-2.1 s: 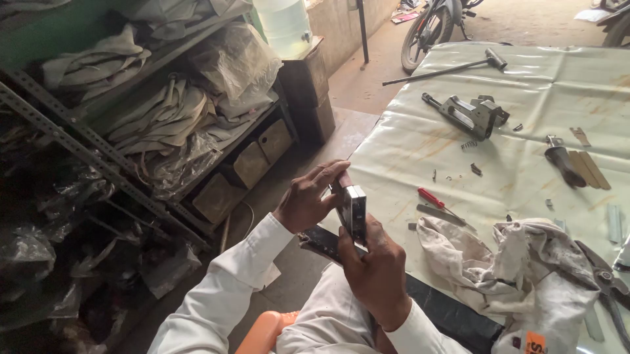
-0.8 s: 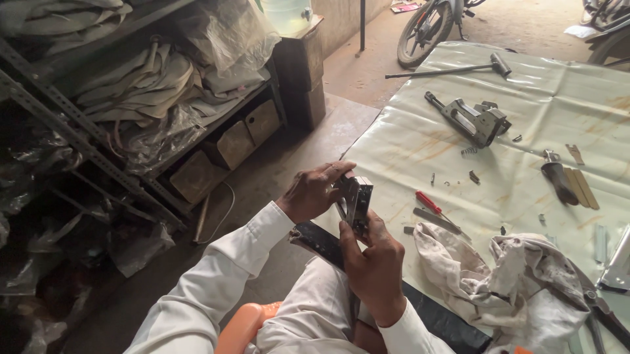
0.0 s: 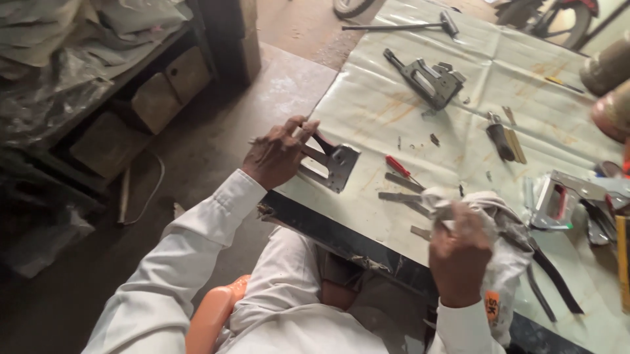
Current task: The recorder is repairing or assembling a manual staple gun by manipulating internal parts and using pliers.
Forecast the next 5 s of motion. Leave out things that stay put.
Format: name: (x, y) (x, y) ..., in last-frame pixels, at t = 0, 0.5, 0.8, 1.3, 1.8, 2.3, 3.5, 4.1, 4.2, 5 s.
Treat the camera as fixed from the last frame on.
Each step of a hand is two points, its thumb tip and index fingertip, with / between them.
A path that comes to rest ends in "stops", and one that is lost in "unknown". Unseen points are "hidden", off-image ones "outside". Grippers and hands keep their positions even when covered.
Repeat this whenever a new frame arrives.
chrome staple gun with dark lever: (325, 163) (324, 167) (325, 161) (326, 143) stops
stained white cloth rag: (487, 241) (538, 280) (527, 275) (582, 259) stops
bunch of flat metal spring strips: (404, 193) (404, 193) (404, 193) (404, 193) (420, 163) (405, 157) (386, 172) (387, 182) (385, 182) (415, 152)
left hand: (306, 154)/(315, 121) (303, 160)/(320, 127) (309, 155)/(322, 122) (334, 123)/(330, 120) (404, 121)/(404, 128) (380, 90)/(378, 80) (398, 113)/(395, 105) (404, 127)/(404, 122) (404, 127)/(404, 121) (401, 172)/(402, 173)
right hand: (432, 218)/(444, 205) outside (590, 253)/(601, 246) (435, 188)/(439, 186) (425, 182)/(424, 173) (420, 189)/(423, 184) (406, 208)/(410, 201) (404, 215)/(408, 208) (405, 214)/(408, 210) (428, 185)/(427, 179)

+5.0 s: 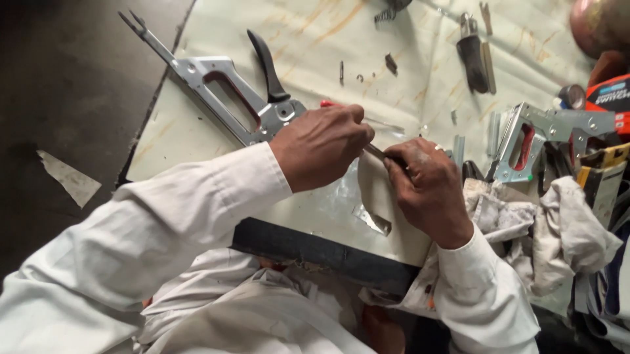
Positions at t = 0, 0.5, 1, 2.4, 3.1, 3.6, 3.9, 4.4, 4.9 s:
bunch of flat metal spring strips: (380, 154) (376, 125) (378, 152) (386, 150) (394, 126) (387, 125) (391, 130) (396, 131) (397, 130)
left hand: (354, 145)/(354, 146) (382, 120)/(384, 118) (387, 140)/(392, 134) (388, 142)/(390, 142) (392, 139)/(400, 128) (388, 127)/(397, 138) (393, 135)/(402, 143) (390, 141)/(400, 140) (385, 139)/(399, 139)
right hand: (389, 164)/(388, 155) (385, 152)/(389, 135) (368, 192)/(416, 101) (367, 193)/(419, 99) (400, 163)/(391, 151) (407, 145)/(392, 160) (415, 131)/(402, 135) (424, 129)/(415, 133) (423, 128)/(415, 133)

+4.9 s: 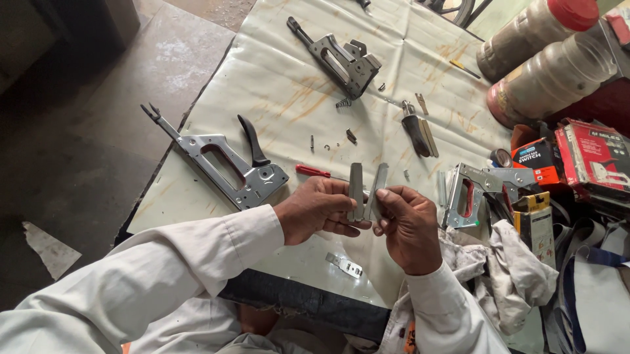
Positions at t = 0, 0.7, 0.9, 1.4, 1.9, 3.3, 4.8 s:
bunch of flat metal spring strips: (365, 193) (367, 196) (364, 199) (367, 200) (351, 177) (356, 180) (349, 186)
left hand: (355, 200)/(367, 200) (353, 203)/(371, 202) (357, 208)/(374, 192) (361, 194)/(377, 193) (347, 166)/(356, 165) (329, 162)/(342, 176) (348, 188)/(351, 184)
right hand: (385, 190)/(380, 194) (385, 194)/(379, 196) (372, 197)/(366, 202) (379, 197)/(371, 206) (357, 208)/(357, 192) (387, 191)/(380, 194) (371, 196)/(364, 198)

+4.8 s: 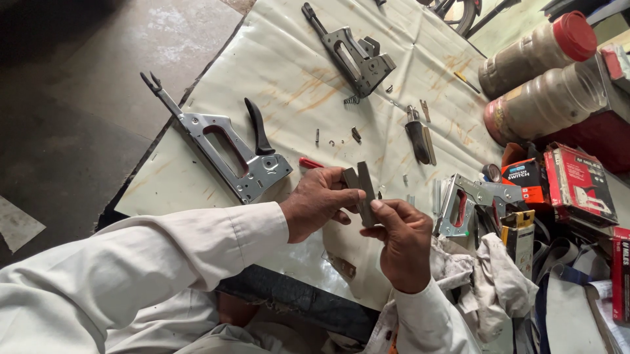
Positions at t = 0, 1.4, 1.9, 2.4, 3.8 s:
bunch of flat metal spring strips: (362, 192) (365, 189) (362, 199) (365, 270) (363, 284)
left hand: (362, 194)/(364, 190) (360, 194)/(366, 178) (360, 184)/(353, 159) (359, 254)/(363, 231) (356, 256)/(367, 256)
right hand: (382, 204)/(375, 205) (377, 201)/(370, 204) (368, 215)/(372, 203) (365, 313)/(372, 233) (362, 334)/(374, 241)

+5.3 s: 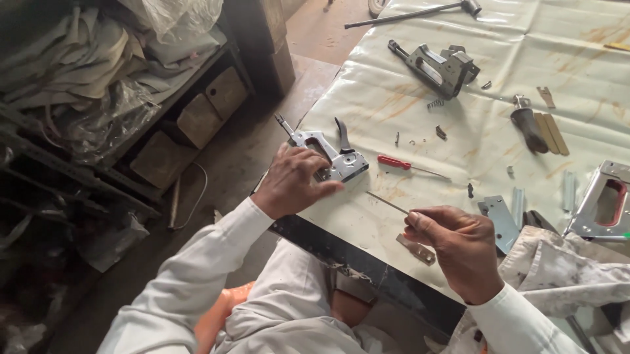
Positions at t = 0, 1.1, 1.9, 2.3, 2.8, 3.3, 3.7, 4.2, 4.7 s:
chrome staple gun with dark lever: (325, 157) (294, 160) (307, 168) (313, 167) (313, 176) (315, 176) (317, 176) (312, 179) (278, 188)
bunch of flat metal spring strips: (392, 205) (341, 203) (273, 204) (274, 202) hidden hidden hidden hidden hidden
left hand: (341, 185)/(326, 164) (290, 196)/(282, 172) (294, 209)/(282, 181) (299, 215)/(286, 184) (293, 218)/(286, 187) (287, 212)/(289, 186) (288, 213)/(290, 189) (279, 194)/(279, 186) (243, 184)/(274, 177)
right hand: (417, 216)/(412, 213) (369, 226)/(371, 211) (278, 225)/(282, 214) (279, 215)/(277, 202) (286, 218)/(295, 174) (294, 213)/(298, 182) (290, 214)/(294, 183) (298, 213)/(298, 183) (285, 227)/(285, 196)

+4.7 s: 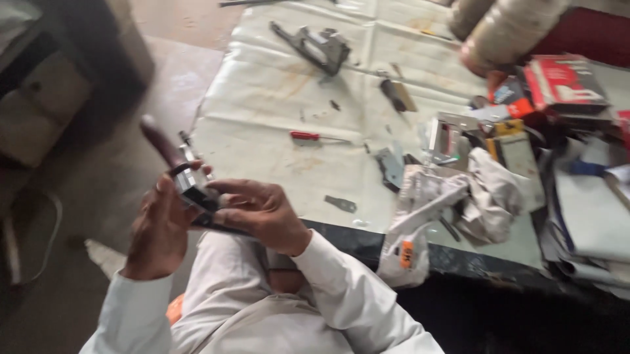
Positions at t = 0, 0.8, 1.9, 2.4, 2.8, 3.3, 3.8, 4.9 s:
chrome staple gun with dark lever: (191, 184) (173, 172) (189, 172) (179, 160) stops
stained white cloth rag: (458, 206) (458, 206) (471, 171) (445, 154) (434, 188) stops
dark-handled pliers: (449, 226) hidden (436, 196) (454, 176) (253, 214) (230, 212) (221, 216) (240, 217)
left hand: (162, 180)/(195, 166) (152, 165)/(171, 162) (169, 160)/(185, 161) (157, 153)/(178, 152) (155, 156)/(175, 155) (156, 157)/(176, 157) (159, 158)/(180, 153) (176, 162)/(194, 153)
right hand: (224, 214)/(214, 183) (363, 227)/(385, 201) (442, 209)/(454, 204) (443, 182)/(447, 159) (281, 218)/(283, 220) (261, 209)/(261, 211) (257, 213)/(260, 221) (266, 216)/(264, 211)

